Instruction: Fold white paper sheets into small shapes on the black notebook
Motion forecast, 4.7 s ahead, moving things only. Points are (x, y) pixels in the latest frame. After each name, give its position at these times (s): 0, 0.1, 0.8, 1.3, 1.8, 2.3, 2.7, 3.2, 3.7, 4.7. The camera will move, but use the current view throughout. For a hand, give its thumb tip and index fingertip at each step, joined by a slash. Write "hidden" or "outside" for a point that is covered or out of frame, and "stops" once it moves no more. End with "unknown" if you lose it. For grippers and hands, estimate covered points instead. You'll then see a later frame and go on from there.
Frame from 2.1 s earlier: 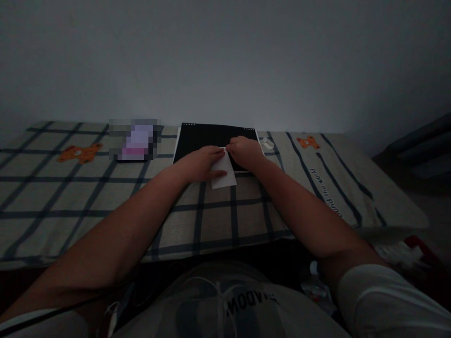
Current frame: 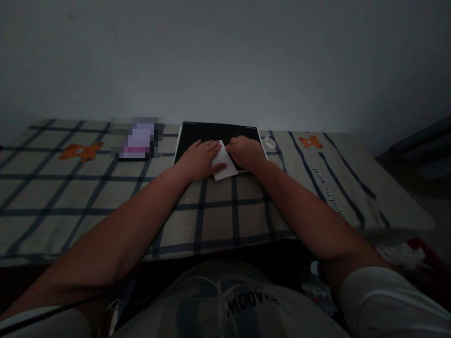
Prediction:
white paper sheet: (222, 161) (222, 161) (220, 159) (220, 158) (218, 156) (215, 154) (211, 152) (209, 151) (210, 151) (212, 153)
right hand: (230, 150)/(230, 154) (229, 149)/(229, 154) (232, 153)/(231, 158) (232, 154)/(231, 159) (234, 155)/(234, 160) (232, 155)/(232, 160) (233, 156)/(232, 161) (234, 156)/(235, 160) (233, 157)/(231, 160) (219, 170)/(215, 159)

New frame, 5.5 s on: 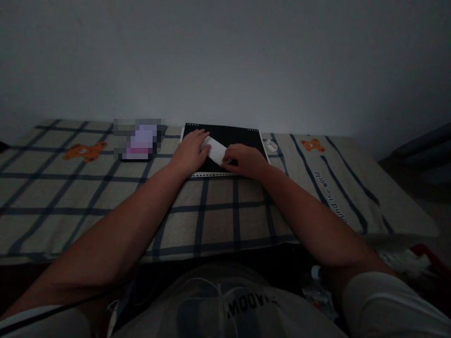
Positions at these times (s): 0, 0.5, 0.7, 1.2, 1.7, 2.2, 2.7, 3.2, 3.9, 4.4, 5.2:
white paper sheet: (215, 151) (216, 151) (216, 150) (222, 140) (223, 138) (222, 136) (223, 146) stops
left hand: (209, 146)/(210, 133) (208, 147)/(210, 136) (207, 144)/(211, 135) (220, 156)/(224, 146) (218, 157)/(221, 146) (218, 155)/(221, 153) (213, 154)/(215, 149) (221, 164)/(221, 153) (215, 161)/(216, 160) (211, 151)/(208, 151) (215, 151)/(212, 149)
right hand: (223, 165)/(222, 162) (224, 164)/(223, 163) (226, 160)/(226, 161) (235, 139)/(235, 144) (238, 153)/(241, 156) (228, 162)/(227, 154) (228, 165)/(222, 151) (228, 166)/(225, 161) (230, 160)/(230, 166) (231, 155)/(234, 160) (224, 157)/(226, 162)

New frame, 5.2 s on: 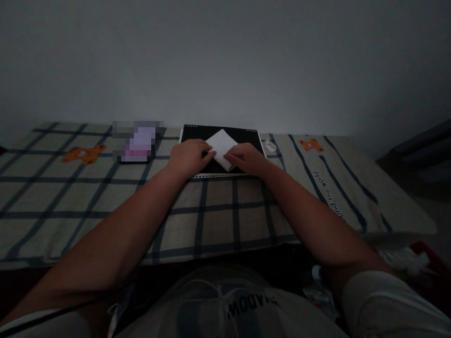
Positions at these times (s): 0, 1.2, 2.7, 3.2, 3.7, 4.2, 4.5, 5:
white paper sheet: (221, 148) (220, 159) stops
left hand: (214, 152)/(211, 150) (213, 160)/(213, 152) (214, 158)/(217, 152) (214, 158)/(217, 151) (214, 158)/(218, 152) (215, 157)/(218, 153) (215, 157)/(219, 153) (217, 160)/(219, 152)
right hand: (223, 158)/(225, 163) (227, 164)/(222, 156) (227, 163)/(219, 156) stops

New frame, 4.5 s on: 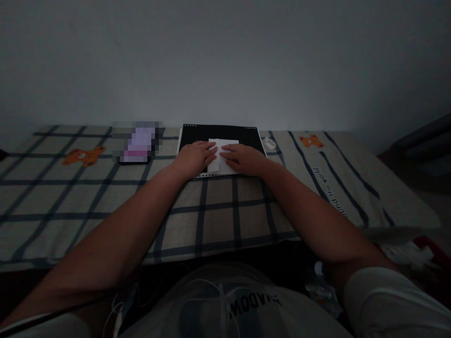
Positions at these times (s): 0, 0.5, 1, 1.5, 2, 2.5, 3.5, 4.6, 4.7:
left hand: (215, 156)/(218, 152) (217, 159)/(219, 151) (221, 170)/(218, 146) (212, 156)/(216, 146) (217, 166)/(216, 146) (213, 163)/(216, 147) (213, 154)/(214, 151) (214, 160)/(217, 151) (213, 159)/(217, 152)

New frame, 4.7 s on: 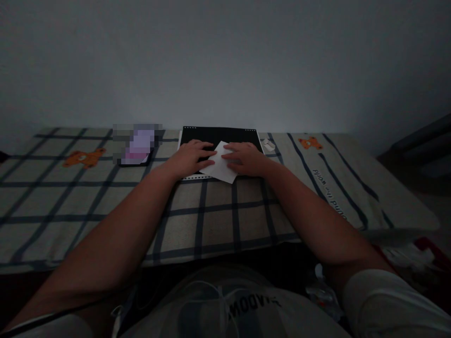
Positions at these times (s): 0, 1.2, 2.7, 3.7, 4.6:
white paper sheet: (220, 162) (217, 162) (219, 161) (225, 163) (226, 153)
left hand: (212, 161)/(217, 154) (212, 161)/(212, 162) (214, 161)/(212, 156) (217, 166)/(219, 145) (219, 168)/(226, 149)
right hand: (229, 165)/(221, 158) (224, 170)/(223, 166) (224, 169)/(219, 165) (230, 157)/(223, 144) (231, 147)/(228, 137)

